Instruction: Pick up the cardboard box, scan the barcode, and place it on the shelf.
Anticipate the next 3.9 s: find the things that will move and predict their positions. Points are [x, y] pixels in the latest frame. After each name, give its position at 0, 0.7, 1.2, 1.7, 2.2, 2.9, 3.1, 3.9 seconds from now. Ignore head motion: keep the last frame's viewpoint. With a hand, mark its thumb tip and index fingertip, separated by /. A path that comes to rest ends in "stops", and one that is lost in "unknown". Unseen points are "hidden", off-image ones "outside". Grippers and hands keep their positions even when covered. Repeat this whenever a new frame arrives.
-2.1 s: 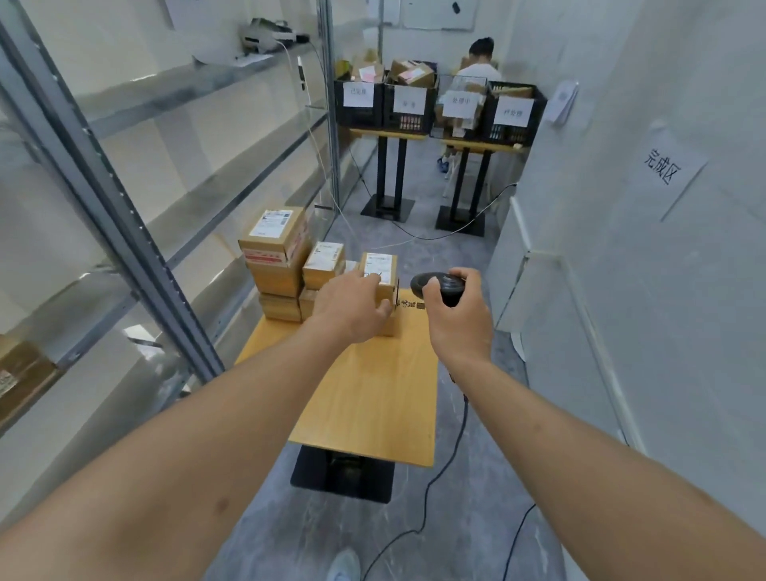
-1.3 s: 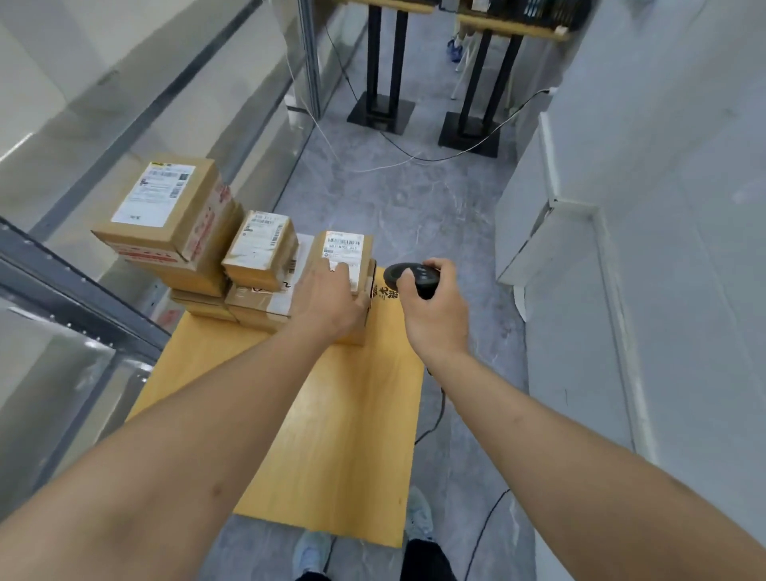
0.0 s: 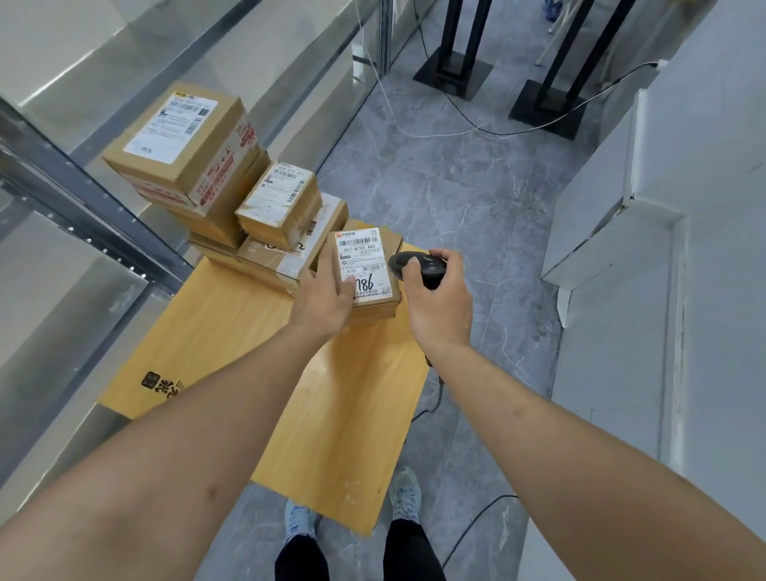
black barcode scanner: [418, 267] [406, 274] [410, 311] [399, 460] outside hidden hidden outside
cardboard box marked 7786: [365, 271] [371, 275] [350, 295] [299, 360] outside outside outside outside
left hand: [351, 276]/[328, 241] [354, 300]/[334, 241] [328, 316]/[307, 243] [264, 379]/[199, 299] outside unknown
right hand: [415, 259]/[428, 254] [405, 267]/[419, 260] [419, 302]/[441, 296] [409, 466]/[447, 428] unknown

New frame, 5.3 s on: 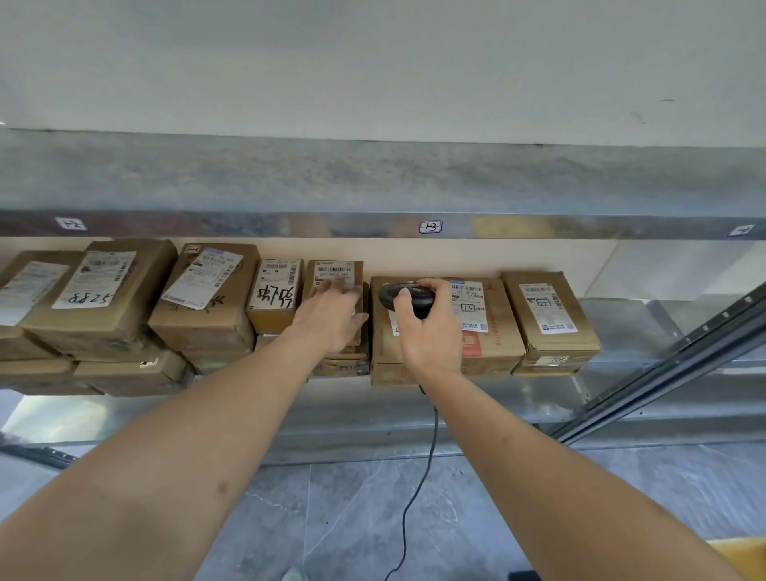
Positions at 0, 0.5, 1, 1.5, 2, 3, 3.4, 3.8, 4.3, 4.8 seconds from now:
black barcode scanner: [407, 297] [409, 312] [490, 444] outside hidden outside outside outside outside hidden
left hand: [365, 313]/[357, 287] [366, 325]/[357, 301] [429, 412]/[425, 378] outside unknown
right hand: [403, 290]/[418, 287] [406, 303]/[424, 295] [496, 437]/[521, 427] outside unknown

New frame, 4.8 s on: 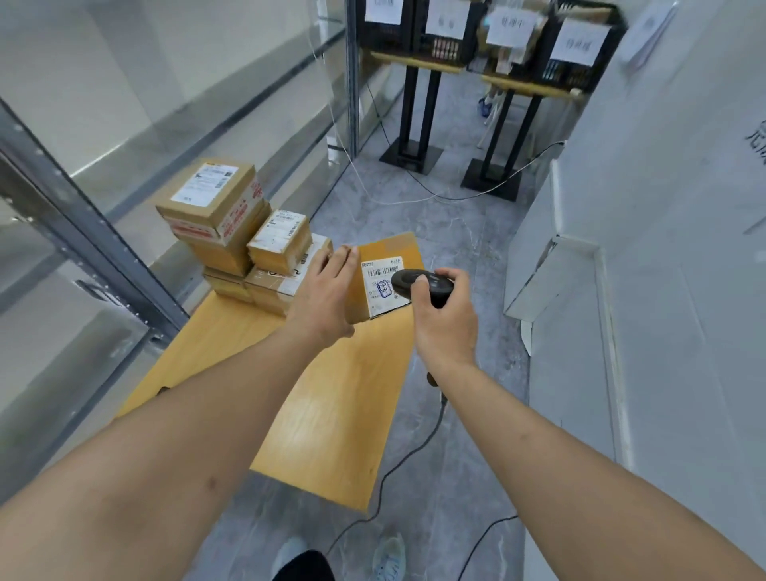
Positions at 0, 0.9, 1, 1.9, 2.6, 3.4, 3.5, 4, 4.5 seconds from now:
black barcode scanner: [423, 286] [140, 425] [66, 430] outside outside outside outside outside outside
orange-taped cardboard box: [384, 279] [175, 317] [123, 323] outside outside outside outside outside outside
left hand: [358, 335]/[351, 242] [146, 444]/[61, 337] [97, 446]/outside outside outside outside outside outside outside
right hand: [424, 279]/[434, 275] [125, 417]/[170, 394] [39, 424]/[97, 393] outside outside outside outside/[4, 205] outside/[10, 218] outside

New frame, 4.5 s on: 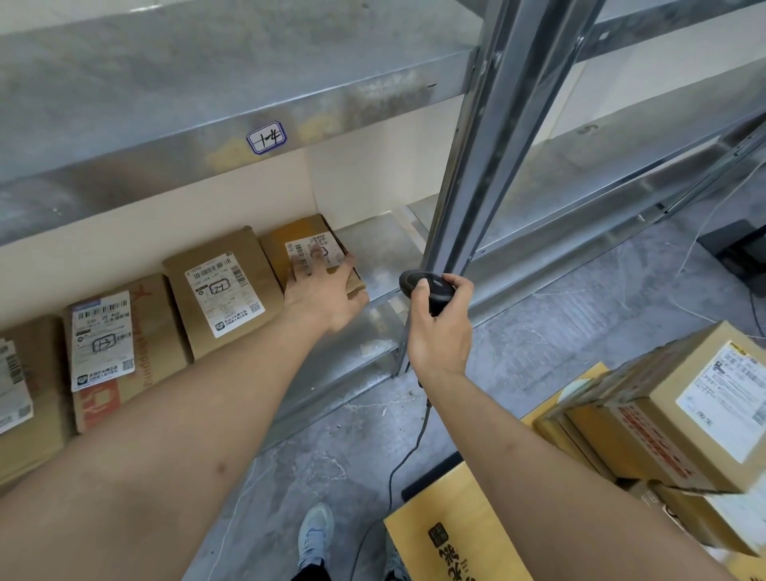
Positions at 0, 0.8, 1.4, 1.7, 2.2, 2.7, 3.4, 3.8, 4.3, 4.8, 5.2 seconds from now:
black barcode scanner: [427, 289] [395, 344] outside outside hidden outside outside outside outside hidden hidden
orange-taped cardboard box: [309, 254] [319, 270] stops
small cardboard box with white label: [728, 515] [728, 515] [728, 515] [728, 515] [728, 515] [728, 515] [763, 483] outside outside outside outside
left hand: [365, 290]/[351, 256] [343, 330]/[330, 304] outside/[376, 496] outside outside outside outside outside outside outside unknown
right hand: [427, 282]/[441, 281] [390, 337]/[416, 330] outside unknown

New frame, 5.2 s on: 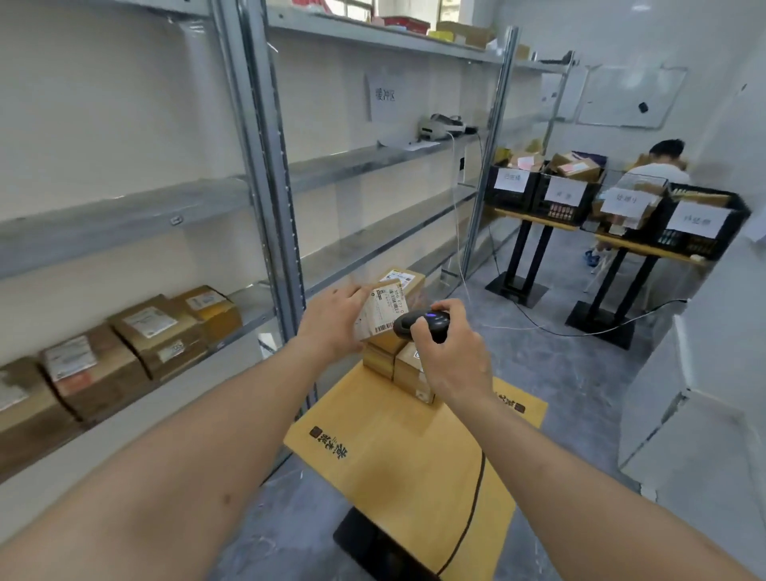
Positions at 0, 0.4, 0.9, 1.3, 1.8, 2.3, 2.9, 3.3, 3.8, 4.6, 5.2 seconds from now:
black barcode scanner: [423, 325] [287, 317] [15, 361] outside outside outside [3, 332] [32, 308] [157, 290] [416, 335] [455, 336]
small cardboard box with white label: [381, 310] [243, 312] [7, 371] outside outside outside stops
left hand: [369, 348]/[369, 278] [258, 342]/[221, 296] [7, 397]/outside outside outside outside outside [5, 341]/outside [140, 309]/[138, 298] [388, 342]/[382, 324] [432, 349]/[427, 336]
right hand: [419, 319]/[429, 312] [284, 310]/[298, 303] [0, 354]/[36, 338] outside outside outside/[8, 335] outside/[19, 320] [12, 299]/[48, 291] [140, 282]/[166, 277] [410, 328]/[428, 328] [452, 330]/[465, 334]

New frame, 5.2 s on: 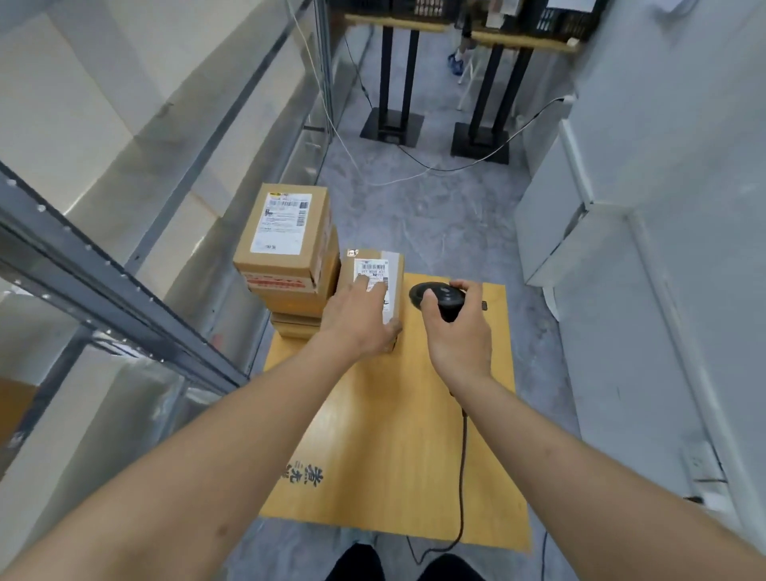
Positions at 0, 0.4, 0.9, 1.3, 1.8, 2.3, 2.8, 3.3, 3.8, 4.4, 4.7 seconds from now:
black barcode scanner: [438, 298] [426, 295] [434, 300] [459, 302] [537, 283] [528, 350] outside outside outside outside outside
cardboard box with grey tape: [372, 291] [372, 293] [391, 303] [412, 300] [444, 241] [342, 231] outside outside outside outside outside
left hand: [400, 318]/[380, 294] [401, 327]/[366, 293] [415, 344]/[377, 288] [434, 349]/[392, 285] [487, 335]/[424, 230] [363, 408]/[292, 174] outside outside outside outside outside
right hand: [432, 291]/[449, 287] [423, 290]/[436, 283] [429, 296]/[441, 290] [453, 296]/[465, 290] [538, 274]/[545, 260] [525, 360]/[547, 298] outside outside outside outside outside

